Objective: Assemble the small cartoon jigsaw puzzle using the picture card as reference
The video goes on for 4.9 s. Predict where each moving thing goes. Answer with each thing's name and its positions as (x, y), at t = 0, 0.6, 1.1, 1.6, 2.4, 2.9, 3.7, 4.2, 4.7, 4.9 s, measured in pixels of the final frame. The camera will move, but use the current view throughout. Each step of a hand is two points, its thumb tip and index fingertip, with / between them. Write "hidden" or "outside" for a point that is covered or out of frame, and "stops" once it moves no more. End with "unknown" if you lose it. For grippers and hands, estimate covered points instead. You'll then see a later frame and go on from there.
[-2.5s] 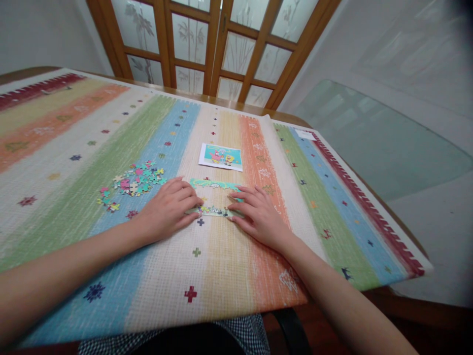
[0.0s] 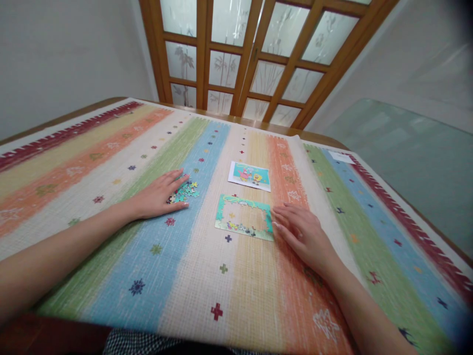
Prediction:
turquoise jigsaw piece: hidden hidden hidden hidden (189, 192) (195, 187) (229, 220) (238, 212) (227, 202) (226, 202)
left hand: (188, 206)/(189, 178) (207, 196)/(208, 181) (189, 183)/(190, 180) (193, 198)/(189, 194) (192, 193)/(185, 194) (196, 189)/(188, 200) (230, 214)/(219, 226) (217, 212)/(224, 203) stops
right hand: (279, 224)/(274, 213) (281, 226)/(276, 212) (282, 225)/(275, 213) (282, 225)/(274, 215) (280, 226)/(274, 216) (280, 224)/(273, 216) (237, 231)/(232, 231) (242, 217)/(241, 218) (232, 205)/(233, 209) (229, 203)/(232, 209)

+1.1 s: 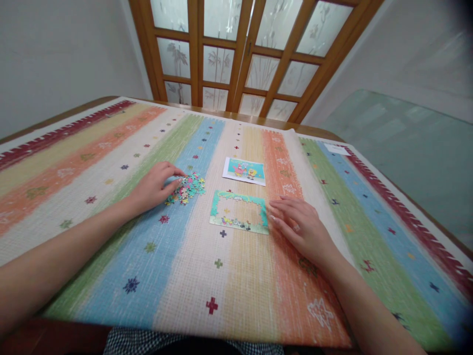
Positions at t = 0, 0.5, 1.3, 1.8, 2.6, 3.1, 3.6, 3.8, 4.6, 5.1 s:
turquoise jigsaw piece: hidden hidden (182, 189) (187, 183) (221, 215) (231, 206) (220, 197) stops
left hand: (181, 180)/(183, 177) (186, 195)/(183, 191) (185, 190)/(179, 192) (188, 186)/(181, 197) (222, 209)/(212, 221) (211, 208)/(218, 199) stops
right hand: (276, 218)/(269, 206) (276, 218)/(268, 208) (274, 219)/(268, 209) (274, 217)/(267, 209) (229, 225)/(225, 225) (236, 211)/(235, 213) (225, 200)/(227, 205) (223, 199)/(226, 204) (226, 204)/(224, 203) (225, 204)/(225, 203)

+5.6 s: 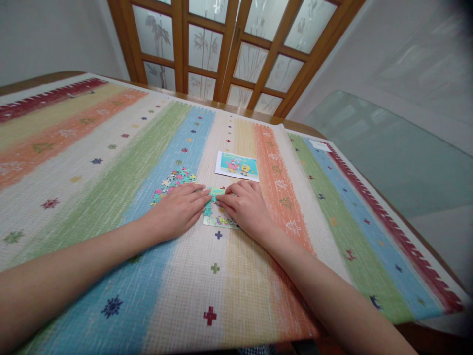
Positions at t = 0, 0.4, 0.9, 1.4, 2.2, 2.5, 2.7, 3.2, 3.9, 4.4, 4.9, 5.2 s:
left hand: (204, 209)/(211, 199) (204, 210)/(211, 202) (203, 210)/(211, 203) (203, 209)/(210, 204) (165, 181)/(167, 180) (158, 203)/(159, 192) (159, 209)/(168, 175) (186, 200)/(189, 175) (157, 200)/(163, 179) (166, 190)/(166, 187) (177, 191)/(174, 189) (175, 183)/(171, 187)
right hand: (219, 202)/(220, 202) (219, 203)/(219, 203) (223, 206)/(220, 207) (222, 208)/(222, 210) (243, 202)/(240, 204) (242, 204)/(238, 205) (241, 205)/(237, 205) (241, 202)/(236, 203) (247, 203)/(243, 203) stops

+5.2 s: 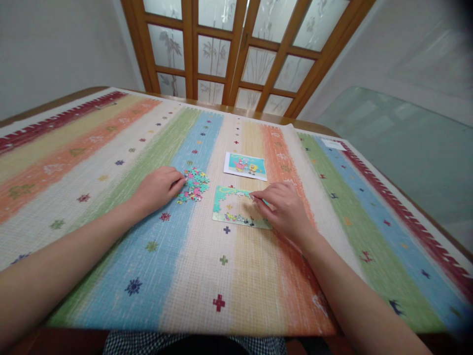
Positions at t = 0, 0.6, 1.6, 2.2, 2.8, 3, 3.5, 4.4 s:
left hand: (186, 181)/(183, 185) (201, 192)/(191, 203) (178, 177)/(177, 173) (172, 180)/(177, 178) (176, 202)/(175, 198) (182, 208)/(177, 200) (181, 203)/(179, 199) (193, 193)/(187, 188)
right hand: (257, 198)/(252, 199) (241, 207)/(235, 207) (244, 211)/(236, 207) (253, 204)/(246, 204) (255, 202)/(250, 202) (257, 201)/(252, 200) (264, 197)/(259, 198) (259, 200)/(253, 200)

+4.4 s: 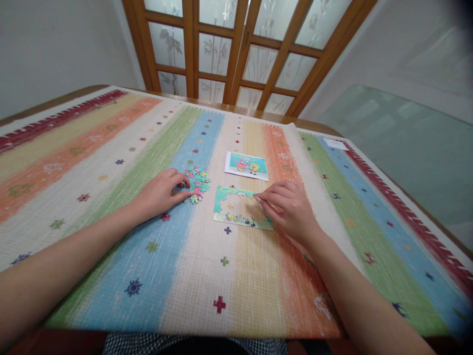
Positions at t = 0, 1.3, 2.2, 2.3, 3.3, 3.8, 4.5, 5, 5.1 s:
left hand: (194, 193)/(188, 188) (196, 204)/(193, 196) (192, 196)/(198, 190) (194, 198)/(200, 194) (194, 191)/(193, 191) (194, 189)/(188, 191) (199, 204)/(189, 204) stops

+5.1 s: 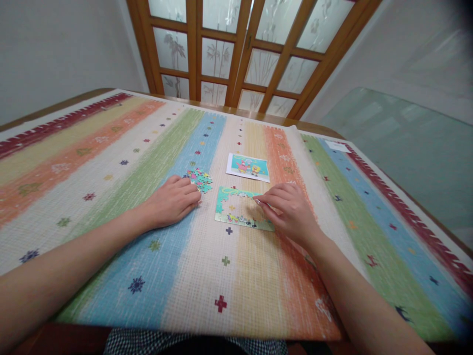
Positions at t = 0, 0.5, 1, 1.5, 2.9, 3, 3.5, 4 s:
multicolored jigsaw piece: hidden hidden hidden hidden (191, 181) (191, 182) (212, 200) (228, 220)
left hand: (200, 203)/(191, 205) (201, 202)/(192, 205) (196, 190)/(195, 192) (181, 173)/(185, 170) (194, 185)/(190, 183) (195, 185)/(188, 183) (211, 199)/(209, 200) (220, 223)/(224, 217)
right hand: (260, 202)/(255, 203) (261, 202)/(254, 202) (261, 202)/(256, 202) (261, 202)/(257, 202) (261, 207)/(254, 206) (260, 207)/(254, 206) (253, 216)/(245, 215) (244, 224)/(235, 220)

